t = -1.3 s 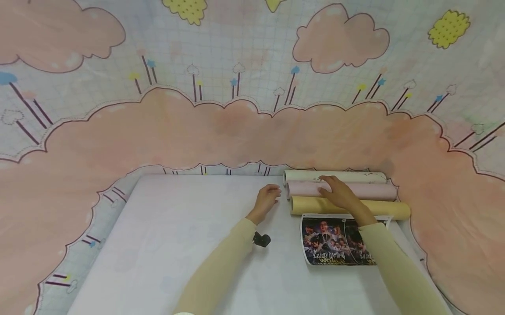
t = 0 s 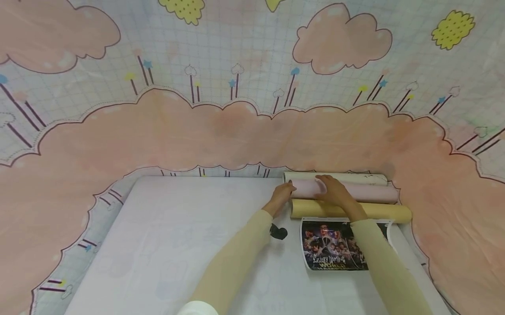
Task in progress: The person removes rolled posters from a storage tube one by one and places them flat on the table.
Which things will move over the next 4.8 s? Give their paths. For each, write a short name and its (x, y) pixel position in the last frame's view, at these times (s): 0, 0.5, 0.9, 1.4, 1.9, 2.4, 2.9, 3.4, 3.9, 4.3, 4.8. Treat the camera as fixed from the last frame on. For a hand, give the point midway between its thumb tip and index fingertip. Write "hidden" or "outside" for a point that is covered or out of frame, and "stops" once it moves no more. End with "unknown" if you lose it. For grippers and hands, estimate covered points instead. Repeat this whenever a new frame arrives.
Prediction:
pink storage tube: (344, 191) (349, 187) (349, 188) (350, 184) (349, 185) (348, 190) (334, 208) (314, 224) (296, 234) (293, 235) (291, 236)
left hand: (289, 184) (299, 173) (299, 176) (296, 182) (291, 186) (278, 193) (256, 205) (235, 224) (223, 228) (221, 229) (219, 231)
right hand: (308, 186) (326, 182) (331, 186) (331, 183) (329, 185) (323, 191) (306, 207) (286, 224) (270, 232) (267, 233) (258, 234)

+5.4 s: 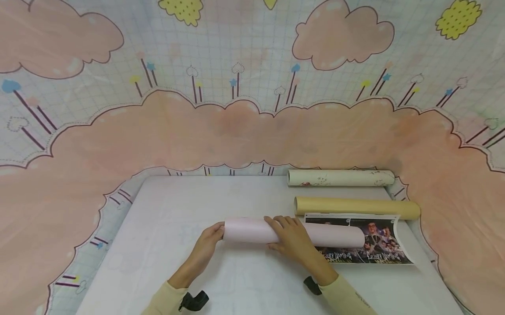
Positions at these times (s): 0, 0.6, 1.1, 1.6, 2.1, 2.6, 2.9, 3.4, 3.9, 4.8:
pink storage tube: (294, 233) (294, 233) (294, 233) (294, 233) (294, 233) (294, 234) (294, 235) (295, 237) (301, 237) (322, 233)
left hand: (223, 225) (219, 227) (219, 227) (216, 227) (214, 227) (213, 228) (214, 229) (214, 227) (202, 223) (183, 223)
right hand: (261, 231) (260, 232) (260, 232) (258, 231) (257, 232) (257, 233) (257, 234) (258, 235) (263, 233) (284, 232)

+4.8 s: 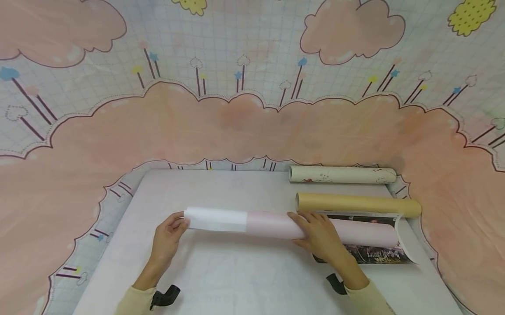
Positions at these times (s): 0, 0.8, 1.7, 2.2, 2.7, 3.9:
pink storage tube: (324, 230) (342, 228) (366, 223) (375, 196) (368, 182) (352, 182)
purple team photo poster: (216, 220) (217, 217) (211, 209) (216, 209) stops
left hand: (185, 217) (168, 214) (151, 213) (158, 212) stops
right hand: (285, 228) (305, 226) (326, 217) (335, 195) (332, 180) (322, 178)

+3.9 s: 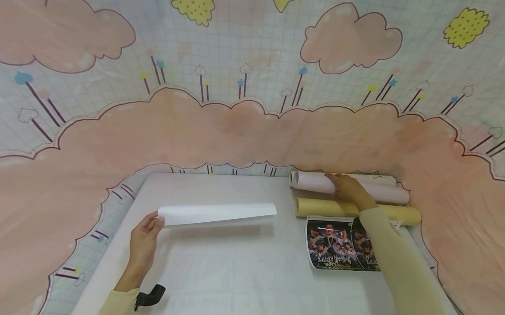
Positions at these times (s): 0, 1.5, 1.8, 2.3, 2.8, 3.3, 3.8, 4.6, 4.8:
purple team photo poster: (217, 214) (221, 216) (227, 215) (241, 214) (244, 215) (242, 214) (240, 212) (251, 232) (253, 227)
left hand: (159, 214) (162, 215) (168, 213) (184, 210) (193, 206) (200, 203) (202, 202) (200, 200) (198, 196)
right hand: (322, 183) (322, 185) (314, 185) (306, 194) (278, 209) (262, 223) (265, 222) (275, 221) (278, 220)

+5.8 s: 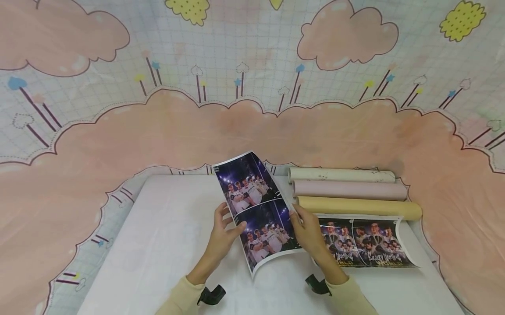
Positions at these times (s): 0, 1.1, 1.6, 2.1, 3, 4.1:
purple team photo poster: (257, 208) (260, 212) (259, 213) (262, 218) (256, 221) (225, 220)
left hand: (231, 212) (226, 212) (220, 208) (220, 210) (213, 214) (185, 213)
right hand: (284, 208) (288, 212) (289, 208) (293, 213) (289, 214) (257, 214)

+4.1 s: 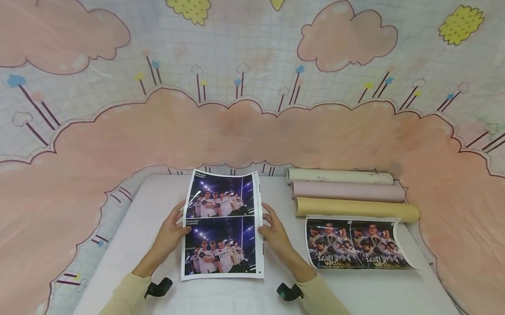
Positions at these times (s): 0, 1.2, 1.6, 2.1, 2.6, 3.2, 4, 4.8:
purple team photo poster: (223, 220) (191, 215) (186, 211) (184, 211) stops
left hand: (184, 213) (157, 210) (152, 208) (149, 203) (151, 201) (162, 205) (198, 211) (232, 199)
right hand: (256, 215) (221, 211) (216, 208) (216, 207) (230, 207) (251, 217) (284, 230) (320, 210)

